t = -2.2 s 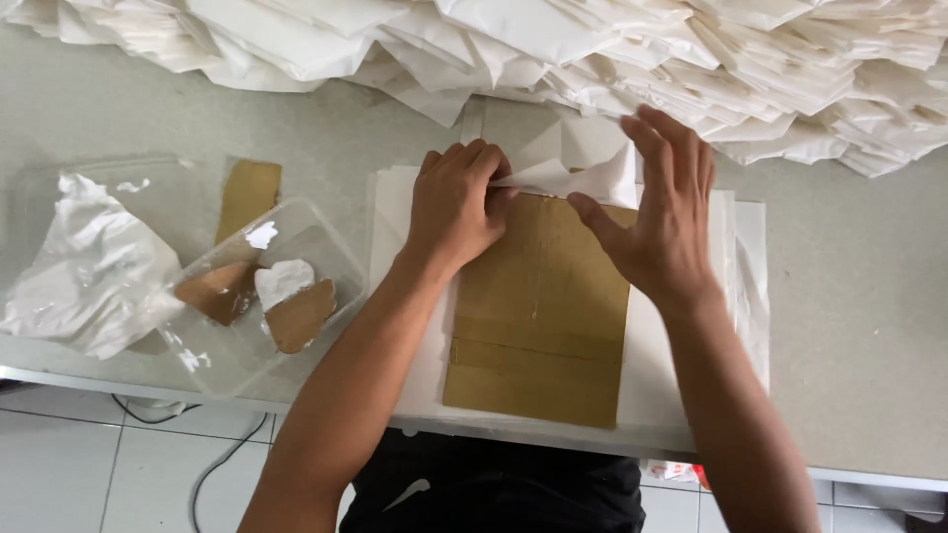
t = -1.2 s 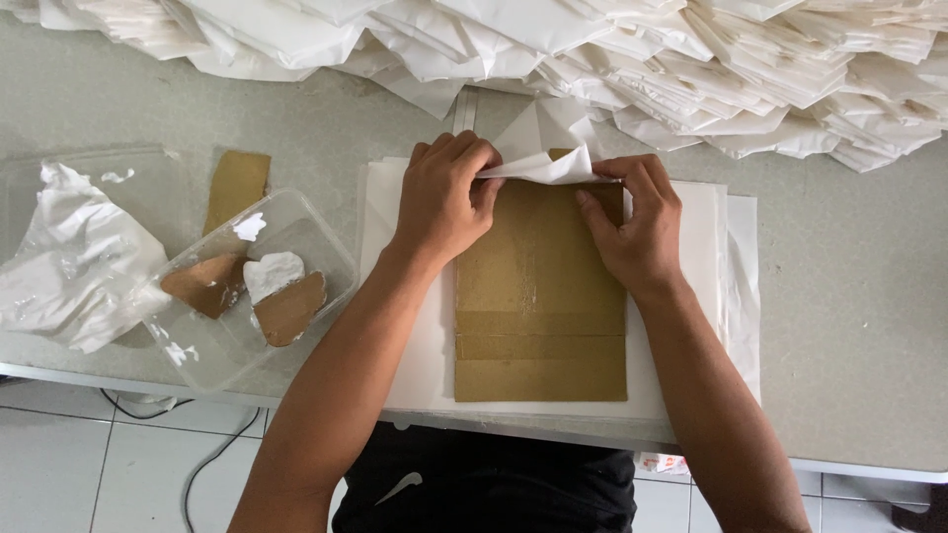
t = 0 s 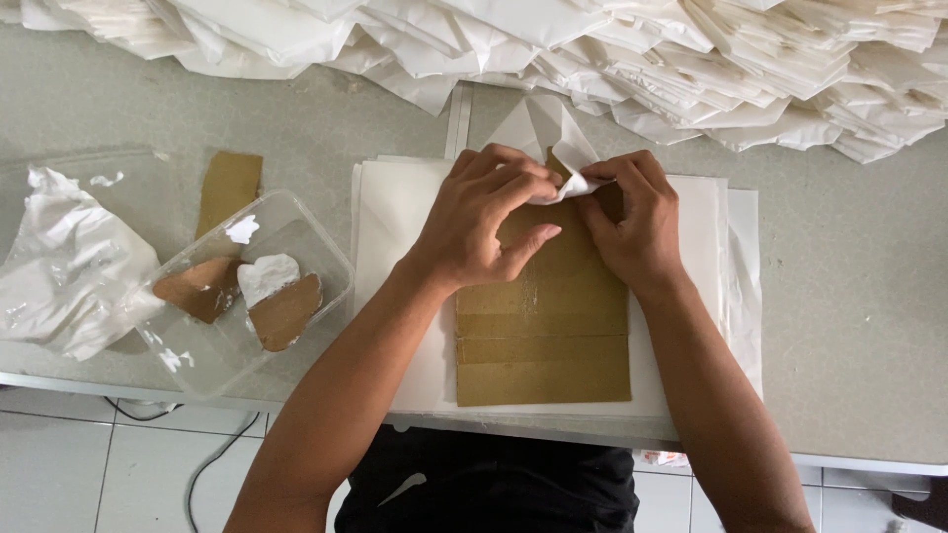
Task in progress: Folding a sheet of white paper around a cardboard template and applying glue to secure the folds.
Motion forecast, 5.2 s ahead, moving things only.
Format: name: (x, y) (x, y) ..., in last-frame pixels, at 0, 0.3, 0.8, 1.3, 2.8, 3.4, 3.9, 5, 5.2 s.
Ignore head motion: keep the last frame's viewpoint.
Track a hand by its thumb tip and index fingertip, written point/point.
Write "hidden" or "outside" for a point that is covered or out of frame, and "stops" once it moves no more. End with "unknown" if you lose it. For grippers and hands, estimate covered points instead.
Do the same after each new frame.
folded white paper sheet: (551, 160) (553, 162) (555, 159) (540, 158) (544, 178) stops
left hand: (557, 227)/(559, 198) (553, 233)/(559, 203) (560, 229)/(554, 197) (506, 196)/(502, 175) (502, 210)/(507, 196) (523, 249)/(522, 194) (532, 257)/(527, 176) stops
right hand: (583, 190)/(587, 176) (580, 193)/(584, 177) (582, 192)/(586, 179) (602, 180)/(592, 175) (578, 199)/(582, 190) (576, 199)/(581, 190) (587, 191)/(582, 181) (585, 203)/(579, 180) (606, 191)/(589, 171)

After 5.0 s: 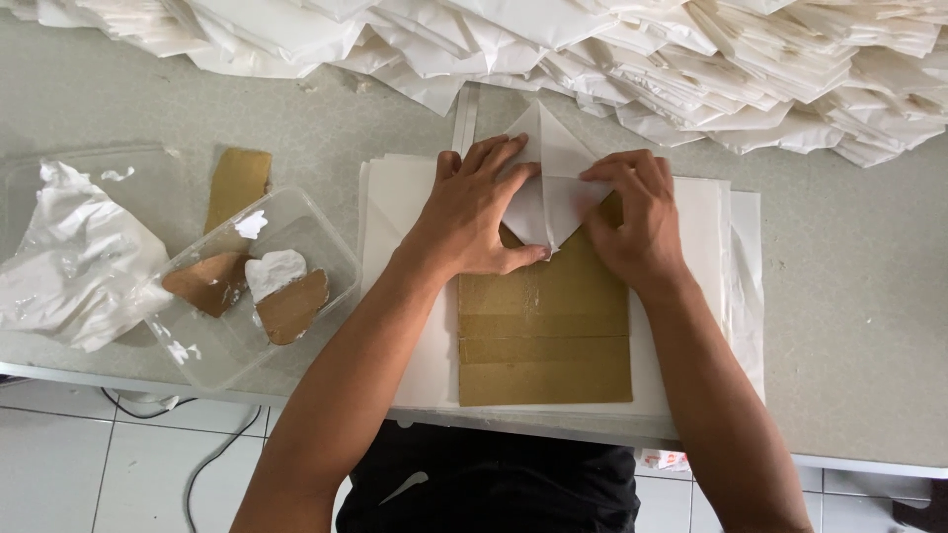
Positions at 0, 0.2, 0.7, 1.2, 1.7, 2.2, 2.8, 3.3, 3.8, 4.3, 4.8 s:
folded white paper sheet: (551, 175) (551, 175) (551, 174) (539, 178) (535, 178) (533, 177) (533, 183) (532, 180) (529, 181) (528, 175) (531, 171)
left hand: (542, 255)/(536, 171) (542, 256)/(538, 172) (543, 258)/(533, 171) (548, 261)/(524, 147) (547, 264)/(524, 140) (554, 266)/(525, 132) (560, 274)/(535, 130) (562, 271)/(534, 129) (572, 252)/(527, 130) (558, 199)/(522, 137) (539, 186)/(512, 157)
right hand: (590, 202)/(584, 179) (610, 191)/(594, 171) (568, 215)/(586, 170) (557, 177)/(569, 144) (551, 163)/(554, 119) (549, 170)/(545, 127) (546, 169)/(547, 124) (546, 169)/(545, 125) (544, 171)/(534, 134) (539, 173)/(536, 135) (546, 169)/(541, 135)

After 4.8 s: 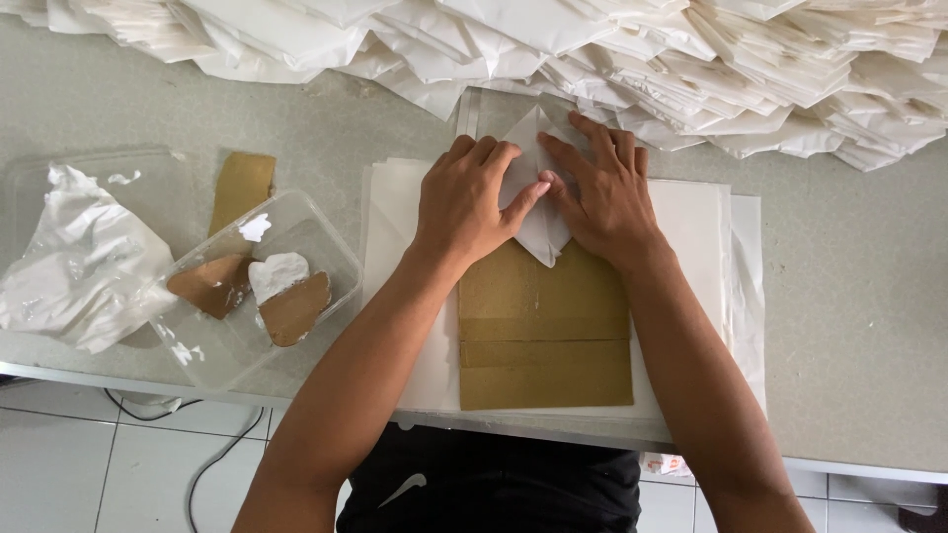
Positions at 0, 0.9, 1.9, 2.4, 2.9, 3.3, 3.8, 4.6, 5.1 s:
folded white paper sheet: (533, 175) (533, 180) (534, 180) (542, 196) (547, 206) (554, 213) (562, 189) stops
left hand: (541, 190)/(514, 161) (518, 181)/(491, 182) (524, 188)/(510, 177) (538, 224)/(547, 180) (545, 246)/(544, 205) (552, 248)/(547, 212) (553, 248)/(553, 209) (554, 247)/(554, 212) (542, 235)/(549, 200)
right hand: (548, 173)/(543, 139) (548, 171)/(547, 139) (544, 172)/(552, 140) (556, 172)/(553, 141) (562, 167)/(553, 138) (558, 148)/(549, 111) (543, 113)/(534, 90) (540, 134)/(530, 129) (543, 120)/(536, 119)

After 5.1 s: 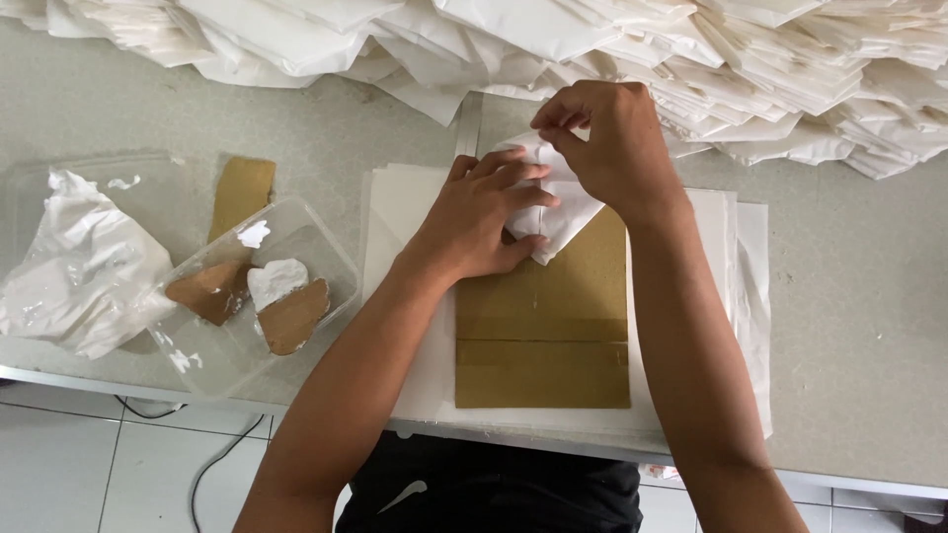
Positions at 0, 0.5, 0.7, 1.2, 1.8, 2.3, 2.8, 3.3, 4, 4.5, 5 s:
folded white paper sheet: (560, 198) (550, 203) (548, 204) (545, 204) (543, 205) (543, 209) (546, 201) (548, 208) (544, 187) (544, 208) (531, 220)
left hand: (544, 243)/(551, 208) (541, 245)/(535, 200) (541, 243)/(530, 180) (546, 246)/(527, 169) (543, 241)/(525, 171) (541, 242)/(526, 168) (539, 244)/(530, 177) (541, 244)/(530, 175) (539, 244)/(530, 173) (542, 243)/(524, 181) (539, 241)/(531, 177)
right hand: (546, 128)/(538, 127) (541, 168)/(534, 150) (539, 183)/(530, 162) (534, 169)/(527, 152) (535, 167)/(531, 128) (515, 169)/(514, 135) (530, 160)/(567, 127) (524, 178)/(540, 128) (539, 194)/(545, 131) (518, 188)/(511, 155) (493, 192)/(479, 158)

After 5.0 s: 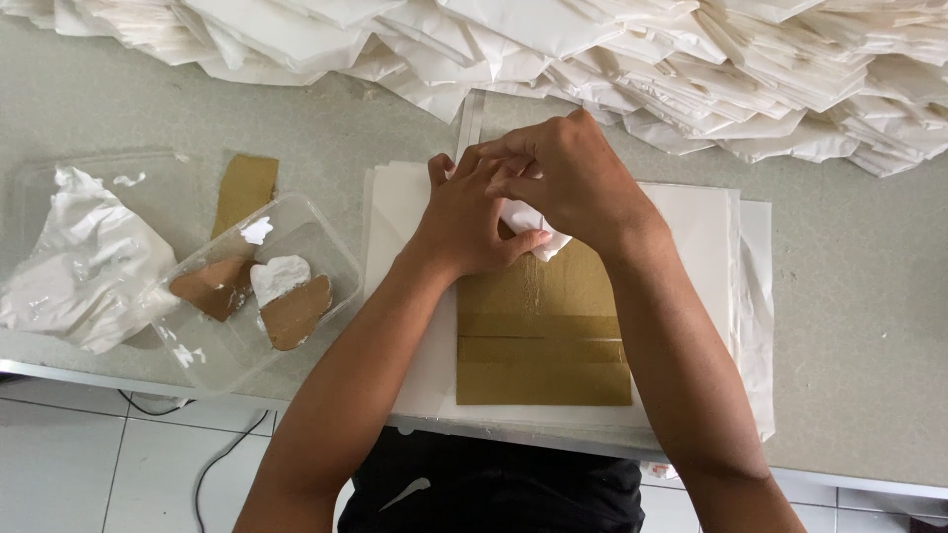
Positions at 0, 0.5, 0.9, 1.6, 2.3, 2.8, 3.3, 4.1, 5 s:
folded white paper sheet: (533, 216) (574, 183) (569, 188) (555, 191) (554, 189) (554, 186) (549, 188) (552, 189) (560, 186)
rounded cardboard glue spreader: (296, 312) (296, 312) (296, 312) (296, 312) (296, 312) (296, 312) (296, 312) (280, 269) (582, 222)
left hand: (542, 237)/(534, 173) (535, 242)/(526, 192) (542, 244)/(534, 187) (543, 235)/(536, 168) (546, 236)/(537, 169) (543, 236)/(533, 170) (551, 241)/(534, 172) (552, 231)/(539, 176) (518, 203)/(538, 190)
right hand: (496, 187)/(482, 154) (441, 218)/(462, 216) (397, 229)/(442, 230) (368, 237)/(376, 220) (393, 284)/(405, 286) (356, 312)/(366, 307) (319, 337)/(327, 327) (291, 273)/(280, 267) (576, 228)/(574, 226)

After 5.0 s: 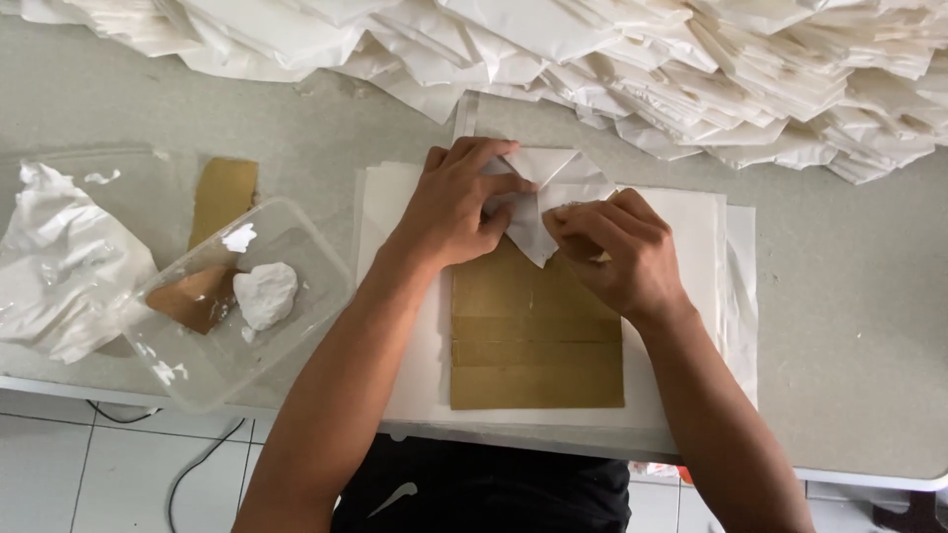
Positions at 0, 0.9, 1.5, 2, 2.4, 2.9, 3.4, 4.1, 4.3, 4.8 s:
rounded cardboard glue spreader: (570, 225) (581, 218) (552, 230) (552, 242) (555, 251) (565, 243) (551, 251) (583, 215) (582, 225) (343, 339)
right hand: (565, 231)/(563, 230) (586, 230)/(596, 225) (562, 236)/(555, 246) (552, 254)/(546, 257) (550, 257)/(543, 258) (561, 245)/(546, 242) (554, 248)/(542, 246) (605, 217)/(588, 213) (603, 225)/(586, 218) (357, 359)/(370, 342)

